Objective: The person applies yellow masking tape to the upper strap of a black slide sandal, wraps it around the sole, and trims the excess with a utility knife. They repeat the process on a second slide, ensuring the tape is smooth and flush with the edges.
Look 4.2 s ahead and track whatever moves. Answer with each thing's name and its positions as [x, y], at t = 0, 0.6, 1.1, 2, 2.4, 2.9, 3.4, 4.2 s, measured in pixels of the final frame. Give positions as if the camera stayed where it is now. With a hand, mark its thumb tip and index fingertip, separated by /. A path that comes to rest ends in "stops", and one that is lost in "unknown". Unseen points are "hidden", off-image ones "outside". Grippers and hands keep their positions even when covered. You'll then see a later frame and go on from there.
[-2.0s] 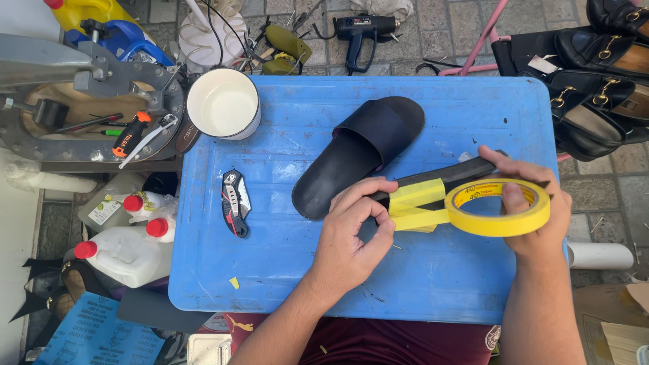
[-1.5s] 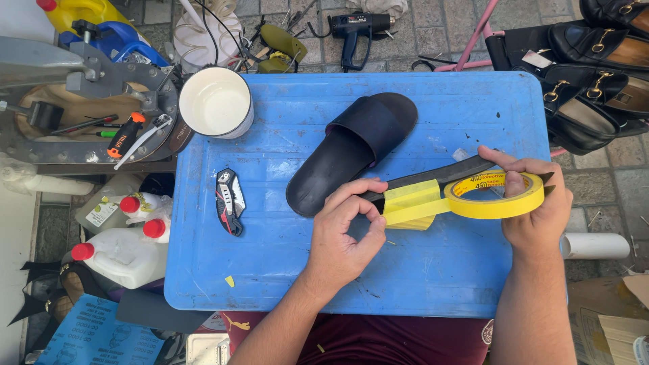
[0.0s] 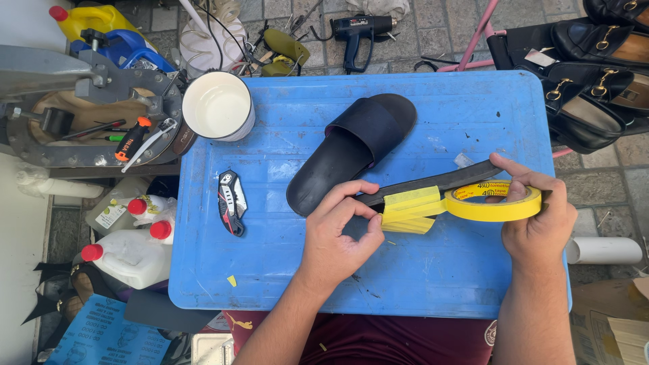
black slide sandal with yellow-taped strap: [426, 193] [418, 193] [419, 193] [425, 189] [426, 186] [415, 212] [427, 214] [421, 224]
yellow masking tape roll: [493, 200] [491, 198] [486, 197] [487, 194] [488, 192] [500, 193] [510, 191] [506, 198]
black thread snips: [545, 199] [542, 195] [535, 196] [536, 193] [539, 192] [544, 189] [498, 259] [451, 243]
left hand: [377, 220]/[371, 218] [359, 226]/[361, 220] [388, 213]/[385, 218] [424, 219]/[414, 171] [414, 204]/[407, 175] [485, 217]/[492, 199] [486, 217]/[493, 194] [481, 218]/[487, 201]
right hand: [514, 178]/[520, 185] [513, 175]/[518, 182] [508, 175]/[512, 184] [509, 171]/[512, 179] [510, 170]/[514, 174] [511, 167]/[514, 170] [512, 249]/[485, 226] [459, 229]/[443, 216]

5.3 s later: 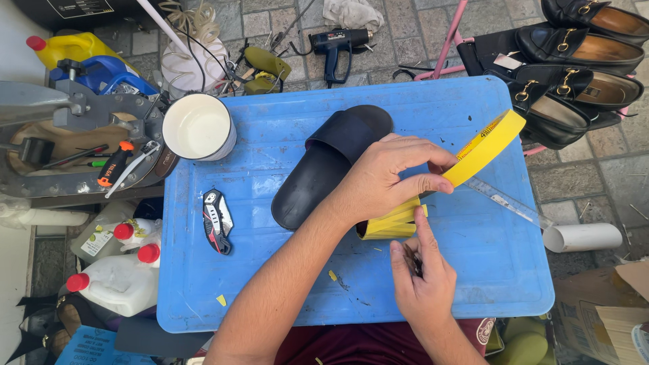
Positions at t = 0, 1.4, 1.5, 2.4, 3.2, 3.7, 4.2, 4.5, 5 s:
black slide sandal with yellow-taped strap: [396, 220] [386, 212] [387, 213] [387, 201] [384, 202] [368, 180] stops
yellow masking tape roll: [483, 150] [474, 139] [471, 135] [448, 106] [436, 107] [338, 244] [405, 260] [422, 252] [426, 256]
black thread snips: [415, 261] [459, 215] [449, 218] [428, 229] [421, 227] [451, 230] [452, 263] [473, 259] [464, 259]
left hand: [447, 188]/[451, 169] [442, 175]/[445, 156] [443, 175]/[444, 159] [431, 149]/[431, 133] [405, 128]/[412, 116] [290, 246]/[318, 247] [375, 266]/[387, 260] [378, 264]/[378, 240] [369, 249]/[363, 228]
right hand: [395, 245]/[422, 209] [423, 210]/[421, 208] [420, 209]/[418, 208] [392, 215]/[418, 195] [379, 215]/[415, 195] [426, 220]/[438, 197] [418, 254]/[421, 235] [437, 244]/[441, 232] [426, 252]/[444, 230]

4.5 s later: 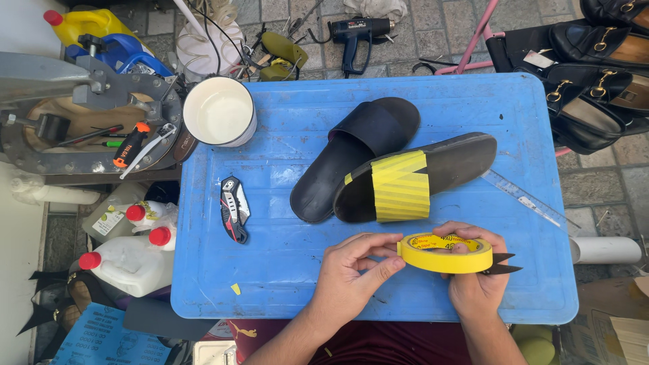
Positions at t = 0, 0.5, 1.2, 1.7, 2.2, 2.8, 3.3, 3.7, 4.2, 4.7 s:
yellow masking tape roll: [445, 253] [450, 258] [493, 165] [483, 163] [483, 160] [481, 162] [482, 164] [476, 165] stops
black thread snips: [497, 264] [488, 263] [559, 182] [545, 183] [542, 181] [540, 183] [539, 188] [532, 186] stops
left hand: [400, 263]/[400, 238] [391, 247]/[385, 225] [365, 179]/[335, 180] [363, 174]/[338, 187] [363, 177]/[341, 192] [366, 177]/[364, 171] [365, 180]/[364, 172] [365, 181]/[365, 175] [376, 172]/[374, 188] [391, 170]/[384, 197]
right hand: [459, 246]/[464, 234] [448, 254]/[469, 232] [515, 162]/[532, 146] [500, 162]/[517, 147] [500, 158]/[516, 140] [500, 159]/[515, 144] [501, 162]/[517, 144] [494, 162]/[507, 148] stops

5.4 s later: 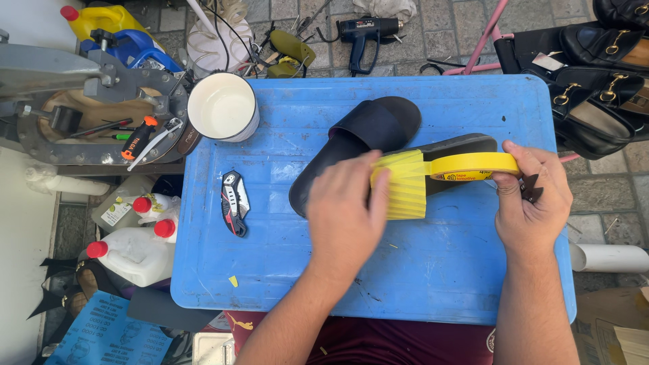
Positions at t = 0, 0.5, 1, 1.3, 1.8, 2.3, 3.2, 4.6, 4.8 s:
black slide sandal with yellow-taped strap: [412, 177] [406, 180] [406, 180] [406, 180] [406, 180] [406, 180] [395, 174] [412, 202] [414, 202]
yellow masking tape roll: [475, 166] [476, 165] [464, 159] [469, 159] [467, 162] [466, 161] [314, 142] [267, 159] [267, 159]
black thread snips: [530, 189] [532, 186] [529, 186] [439, 227] [432, 207] [426, 199] [423, 202] [464, 227] [476, 230]
small scrap of yellow tape: hidden hidden hidden hidden hidden hidden [338, 174] [360, 216] [363, 214]
left hand: [384, 178]/[375, 159] [425, 184]/[419, 145] [438, 155]/[445, 148] [443, 154]/[450, 148] [443, 159]/[448, 152] [441, 157]/[447, 152] [302, 173]/[297, 162] [390, 224]/[390, 221] [388, 225]/[392, 221]
right hand: [493, 166]/[506, 150] [493, 167]/[509, 149] [510, 178]/[536, 154] [446, 216]/[427, 204] [443, 191]/[421, 190] [435, 183]/[420, 193] [402, 186]/[421, 162] [447, 222]/[436, 213] [447, 224]/[454, 208]

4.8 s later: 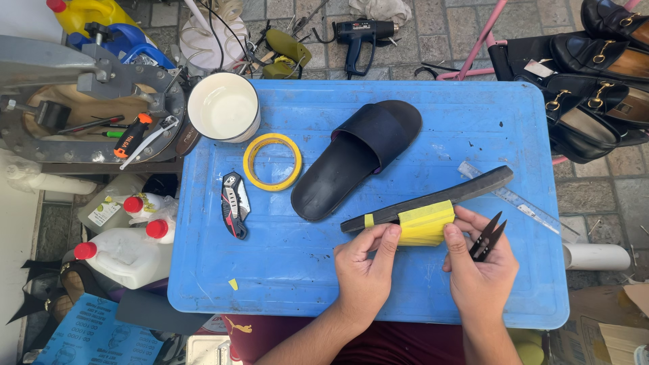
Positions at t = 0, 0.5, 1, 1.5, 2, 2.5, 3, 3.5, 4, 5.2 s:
black slide sandal with yellow-taped strap: [427, 211] [420, 205] [422, 202] [423, 201] [416, 205] [426, 209] [419, 189] [419, 163] [454, 144] [468, 139]
black thread snips: [486, 239] [456, 226] [470, 209] [466, 196] [484, 237] [473, 239] stops
small scrap of yellow tape: [369, 220] [363, 211] [360, 206] [362, 208] hidden hidden hidden hidden hidden [389, 179]
left hand: [395, 231]/[398, 227] [391, 224]/[393, 216] [400, 220]/[398, 225] [403, 220]/[403, 220] [386, 211]/[391, 193] [351, 233]/[358, 212] [418, 257]/[370, 153] [367, 203]/[337, 144] [386, 207]/[352, 151] [388, 198]/[382, 178]
right hand: [453, 231]/[459, 215] [442, 214]/[441, 209] [453, 204]/[437, 202] [455, 191]/[439, 205] [471, 242]/[490, 216] [417, 261]/[445, 222] [468, 175]/[463, 139] [572, 155]/[536, 111] [546, 165]/[515, 129] [514, 155]/[501, 131]

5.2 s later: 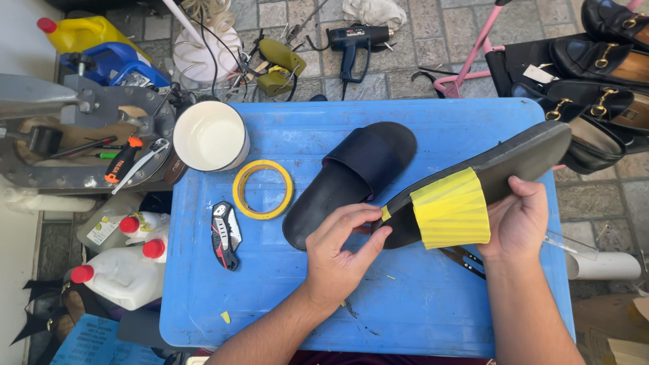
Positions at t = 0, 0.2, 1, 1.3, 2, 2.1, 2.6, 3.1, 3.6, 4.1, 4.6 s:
black slide sandal with yellow-taped strap: [467, 193] [464, 196] [459, 203] [486, 210] [509, 161] [526, 163] [493, 176] stops
plain black slide sandal: [350, 180] [350, 180] [350, 180] [350, 180] [350, 180] [350, 180] [350, 180] [306, 228] [344, 260] [361, 238] [344, 244]
black thread snips: [465, 261] [465, 261] [465, 261] [465, 261] [465, 261] [465, 261] [465, 261] [451, 281] stops
small scrap of yellow tape: [385, 213] [379, 211] [356, 210] [348, 210] [209, 216] [222, 208] [198, 214] [181, 224] stops
left hand: [385, 231]/[378, 212] [380, 223]/[376, 211] [368, 230]/[362, 222] [345, 210]/[342, 211] [192, 224]/[185, 219] [205, 217]/[198, 210] [201, 237]/[194, 230] [342, 250]/[326, 214] [315, 265]/[329, 257] [322, 242]/[315, 208] [314, 234]/[302, 198]
right hand: [518, 179]/[504, 153] [516, 188]/[514, 158] [506, 196]/[516, 157] [545, 184]/[524, 169] [587, 174]/[562, 161] [577, 183]/[560, 176] [614, 212]/[581, 198] [441, 268]/[455, 243] [439, 234]/[448, 198] [447, 218]/[459, 193] [472, 301]/[482, 291]

